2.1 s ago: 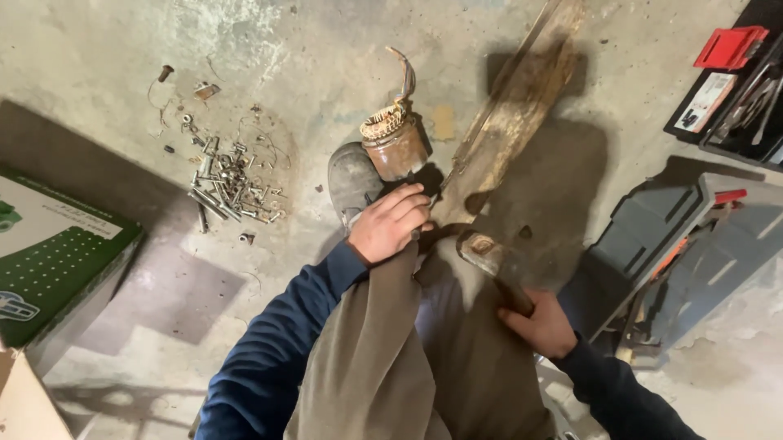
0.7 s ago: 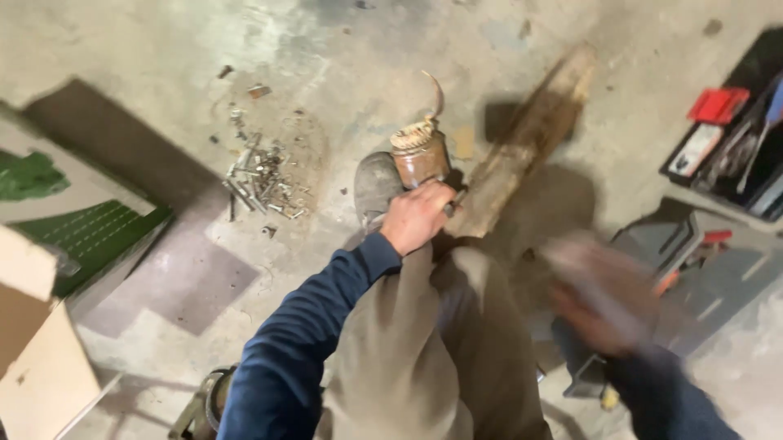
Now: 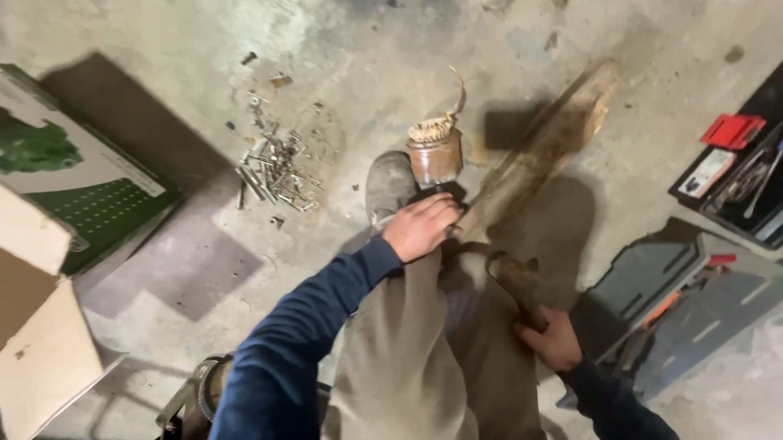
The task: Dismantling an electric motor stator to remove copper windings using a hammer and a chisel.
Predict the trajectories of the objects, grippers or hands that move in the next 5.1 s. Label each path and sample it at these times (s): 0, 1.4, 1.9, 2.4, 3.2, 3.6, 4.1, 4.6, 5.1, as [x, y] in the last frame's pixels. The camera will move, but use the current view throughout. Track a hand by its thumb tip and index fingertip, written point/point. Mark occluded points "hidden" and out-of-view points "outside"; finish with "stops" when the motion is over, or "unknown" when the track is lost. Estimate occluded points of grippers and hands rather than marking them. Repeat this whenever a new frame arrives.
short-handled sledge hammer: [522, 297] [487, 280] [693, 431] [494, 303] [485, 304] [486, 288] [483, 286] [525, 275] [574, 287]
steel chisel: [450, 229] [453, 220] [458, 219] [443, 227] [446, 221] [376, 149] [399, 179] [384, 125] [416, 165]
rusty stator with copper windings: [436, 153] [436, 153] [436, 153] [436, 153] [436, 153] [436, 153] [436, 153] [436, 153] [453, 189]
left hand: [455, 230]/[457, 213] [451, 218]/[456, 206] [452, 222]/[460, 209] [437, 226]/[449, 213] [447, 217]/[450, 205] [388, 151]/[380, 149] [420, 184]/[409, 174] [401, 126]/[395, 117] [434, 181]/[422, 177]
right hand: [521, 326]/[524, 323] [482, 311]/[489, 304] [570, 362]/[574, 332] [494, 340]/[492, 331] [480, 344]/[481, 340] [481, 326]/[484, 321] [477, 324]/[479, 314] [511, 303]/[508, 317] [562, 298]/[544, 306]

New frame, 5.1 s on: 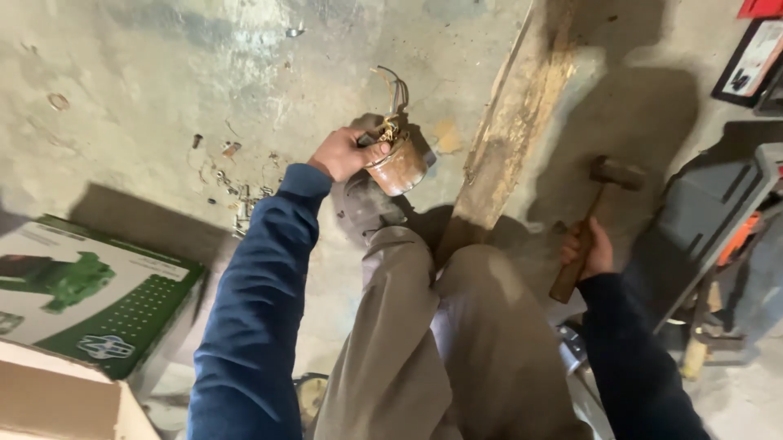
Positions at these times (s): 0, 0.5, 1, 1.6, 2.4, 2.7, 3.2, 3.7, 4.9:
steel chisel: [365, 139] [405, 172] [466, 175] [449, 175] [374, 165] [368, 166] [373, 183] [315, 172] [283, 161]
rusty stator with copper windings: [395, 160] [464, 166] [535, 141] [541, 159] [486, 207] [422, 189] [406, 201] [336, 166] [321, 154]
weathered wooden plank: [514, 122] [514, 122] [514, 122] [514, 122] [514, 122] [514, 122] [480, 113] [465, 106] [491, 140]
left hand: [387, 151]/[380, 148] [428, 170]/[411, 175] [486, 181]/[482, 154] [472, 180]/[458, 131] [396, 173]/[398, 171] [385, 157]/[369, 155] [396, 189]/[367, 184] [336, 177]/[310, 176] [307, 160]/[281, 165]
right hand: [594, 217]/[576, 231] [509, 224]/[539, 198] [460, 173]/[507, 123] [456, 201]/[505, 135] [472, 242]/[461, 185] [452, 246]/[454, 204] [450, 204]/[473, 173] [422, 164]/[465, 161] [432, 201]/[496, 170]

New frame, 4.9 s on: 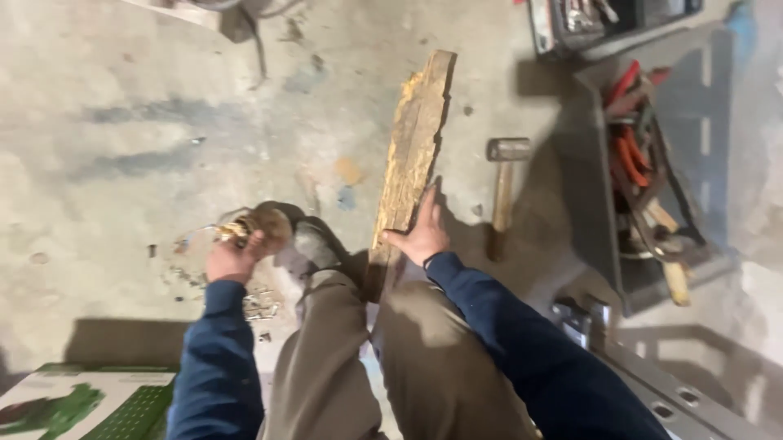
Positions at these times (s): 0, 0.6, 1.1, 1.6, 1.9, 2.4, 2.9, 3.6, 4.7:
short-handled sledge hammer: [504, 183] [504, 183] [504, 183] [504, 183] [504, 183] [504, 183] [504, 183] [504, 183] [472, 169]
steel chisel: [241, 241] [314, 207] [320, 205] [325, 204] [329, 203] hidden hidden hidden [415, 207]
rusty stator with copper windings: [259, 230] [323, 184] [380, 176] [388, 178] [376, 194] [381, 198] [387, 185] [398, 171] [383, 142]
weathered wooden plank: [412, 165] [398, 147] [384, 117] stops
left hand: [262, 233]/[243, 244] [335, 199]/[311, 207] [382, 217]/[375, 211] [376, 226]/[389, 198] [350, 207]/[354, 191] [360, 218]/[348, 167] [362, 217]/[360, 165] [410, 218]/[428, 225] [421, 200]/[434, 189]
right hand: [386, 236]/[438, 186] [389, 233]/[404, 173] [379, 200]/[408, 155] [380, 195]/[404, 155] [385, 205]/[374, 163] [393, 182]/[369, 162] [392, 205]/[404, 175] [389, 217]/[398, 169] [459, 193]/[470, 177]

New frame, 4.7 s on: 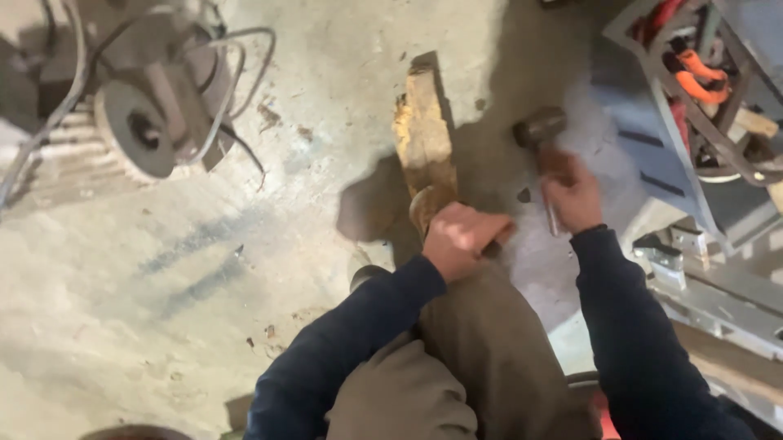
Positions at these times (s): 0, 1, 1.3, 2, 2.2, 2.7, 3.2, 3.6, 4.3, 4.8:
short-handled sledge hammer: [546, 156] [572, 146] [583, 159] [776, 282] [595, 205] [536, 231] [522, 239] [497, 219] [474, 185] [474, 175]
steel chisel: [492, 248] [535, 237] [523, 231] [438, 210] [458, 205] [396, 183] [421, 181] [404, 183] [413, 177] [440, 188]
rusty stator with copper windings: [433, 210] [432, 224] [432, 224] [432, 224] [432, 224] [432, 224] [432, 224] [432, 230] [437, 229] [440, 230]
left hand: [496, 236]/[506, 224] [540, 236]/[553, 215] [529, 227]/[534, 213] [460, 188]/[463, 179] [472, 197]/[478, 190] [423, 168]/[441, 163] [454, 173]/[472, 172] [417, 167]/[447, 171] [434, 171]/[457, 185] [467, 183]/[466, 196]
right hand: [539, 182]/[547, 155] [558, 171]/[582, 149] [571, 189]/[593, 162] [661, 297]/[658, 296] [572, 240]/[584, 225] [528, 251]/[527, 248] [518, 261]/[523, 261] [482, 251]/[505, 222] [455, 232]/[476, 190] [456, 225]/[477, 191]

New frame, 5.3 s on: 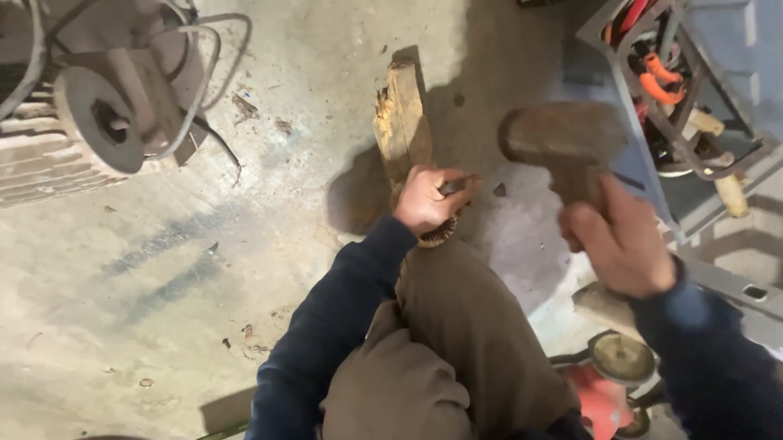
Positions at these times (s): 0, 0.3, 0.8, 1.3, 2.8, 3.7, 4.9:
short-handled sledge hammer: [577, 181] [555, 202] [649, 179] [716, 227] [505, 168] [511, 157] [511, 157]
steel chisel: [451, 187] [458, 181] [473, 187] [473, 193] [377, 173] [364, 188] [450, 178]
rusty stator with copper windings: [434, 225] [434, 225] [434, 225] [434, 225] [434, 225] [450, 206] [446, 214]
left hand: [477, 185]/[478, 186] [478, 185]/[477, 180] [491, 190]/[482, 183] [480, 204]/[485, 188] [388, 147]/[412, 150] [381, 172]/[406, 181] [479, 163]/[463, 180]
right hand: [568, 211]/[564, 201] [556, 232]/[569, 208] [643, 227]/[638, 216] [683, 272]/[661, 254] [509, 191]/[526, 180] [461, 207]/[449, 167] [519, 166]/[528, 135]

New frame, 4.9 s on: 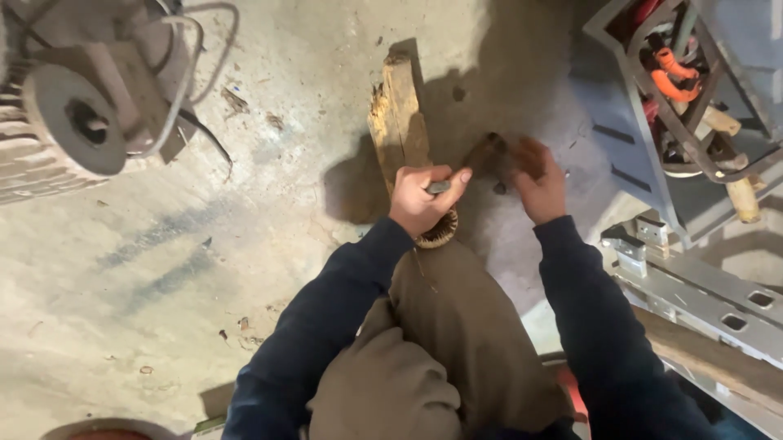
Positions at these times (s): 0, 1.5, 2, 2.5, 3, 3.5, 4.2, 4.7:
short-handled sledge hammer: [502, 165] [525, 245] [541, 225] [548, 255] [519, 251] [567, 189] [520, 180] [486, 199]
steel chisel: [438, 188] [451, 186] [459, 182] [466, 192] [461, 177] [367, 154] [412, 135] [399, 131]
left hand: [468, 174]/[451, 190] [467, 190]/[470, 182] [475, 194]/[461, 191] [474, 199]/[479, 186] [474, 176]/[458, 180] [391, 135]/[407, 154] [439, 126]/[448, 143] [425, 121]/[428, 143]
right hand: [512, 172]/[523, 139] [532, 302]/[549, 286] [553, 274]/[566, 249] [553, 300]/[570, 276] [535, 297]/[543, 277] [550, 237]/[553, 225] [526, 212]/[516, 208] [495, 227]/[485, 235]

